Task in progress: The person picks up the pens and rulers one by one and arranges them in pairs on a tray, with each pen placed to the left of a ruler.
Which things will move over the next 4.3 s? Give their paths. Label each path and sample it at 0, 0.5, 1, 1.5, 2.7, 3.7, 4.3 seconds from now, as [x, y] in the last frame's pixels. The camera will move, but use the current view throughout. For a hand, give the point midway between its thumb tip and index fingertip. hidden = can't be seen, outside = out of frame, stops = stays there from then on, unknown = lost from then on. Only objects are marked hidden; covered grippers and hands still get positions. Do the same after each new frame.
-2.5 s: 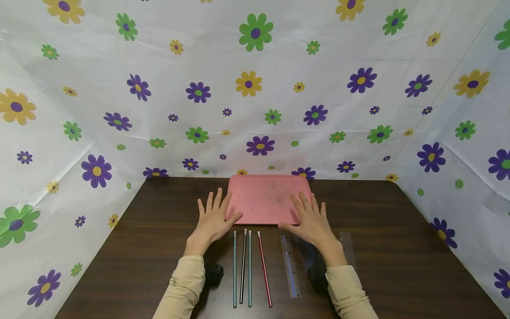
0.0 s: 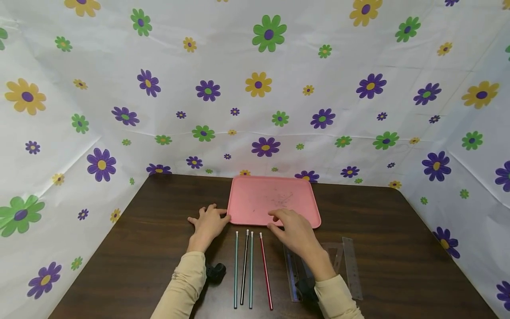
right hand: [271, 221] [261, 227] [247, 238] [236, 249] [235, 268] stops

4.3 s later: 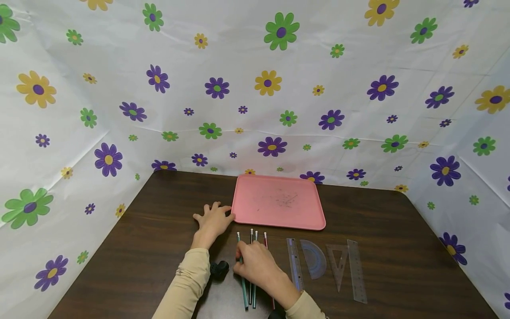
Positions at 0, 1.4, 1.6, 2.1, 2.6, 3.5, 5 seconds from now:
teal pencil: [242, 270] [253, 234] [253, 230] [254, 222] [252, 216] [247, 210] [240, 202]
right hand: [242, 265] [253, 228] [253, 224] [254, 217] [252, 213] [249, 207] [241, 202]

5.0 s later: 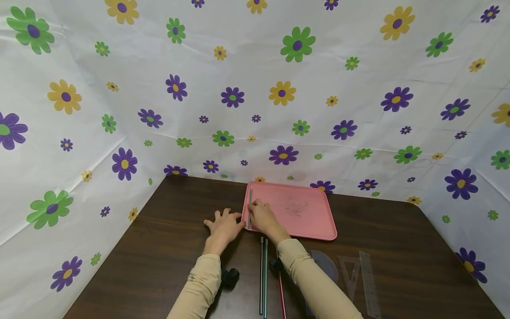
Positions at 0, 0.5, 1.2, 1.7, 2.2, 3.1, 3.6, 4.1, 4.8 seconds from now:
right hand: [251, 209] [250, 210] [250, 212] [254, 210] [260, 216] [275, 233] [286, 239] [293, 248] [303, 258]

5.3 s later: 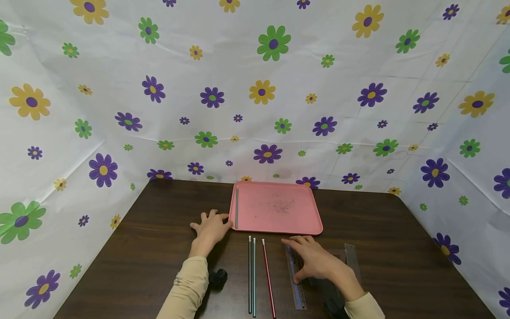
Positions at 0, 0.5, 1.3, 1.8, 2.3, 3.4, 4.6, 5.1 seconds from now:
clear bluish ruler: [296, 276] [296, 276] [295, 276] [293, 275] [289, 273] [286, 254] [278, 241] [272, 234]
right hand: [291, 262] [290, 263] [288, 262] [286, 255] [285, 250] [284, 234] [277, 223] [273, 217]

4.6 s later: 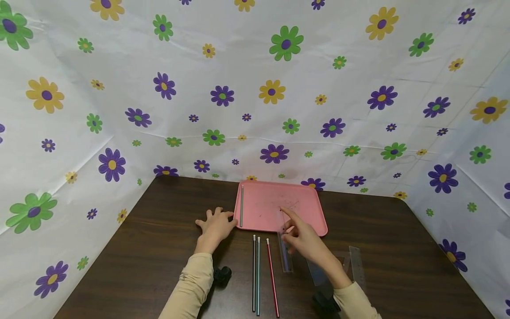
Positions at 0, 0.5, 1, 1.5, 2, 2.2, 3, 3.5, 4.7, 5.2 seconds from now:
clear bluish ruler: [284, 241] [278, 234] [275, 230] [271, 225] [265, 222] [263, 220] [257, 212] [255, 208] stops
right hand: [284, 223] [279, 217] [275, 215] [273, 216] [267, 213] [267, 213] [262, 208] [260, 206] [257, 208] [255, 212]

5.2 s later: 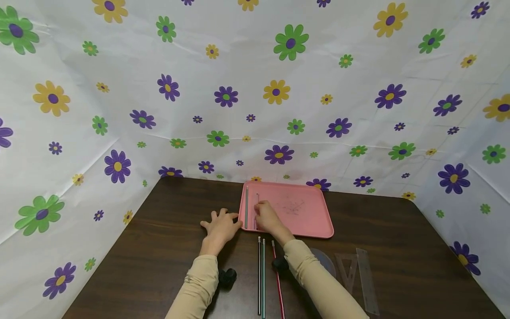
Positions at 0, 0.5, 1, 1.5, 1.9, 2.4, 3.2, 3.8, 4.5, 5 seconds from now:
right hand: [260, 213] [258, 210] [257, 211] [255, 216] [256, 217] [256, 223] [256, 242] [255, 251] [253, 260] [252, 265]

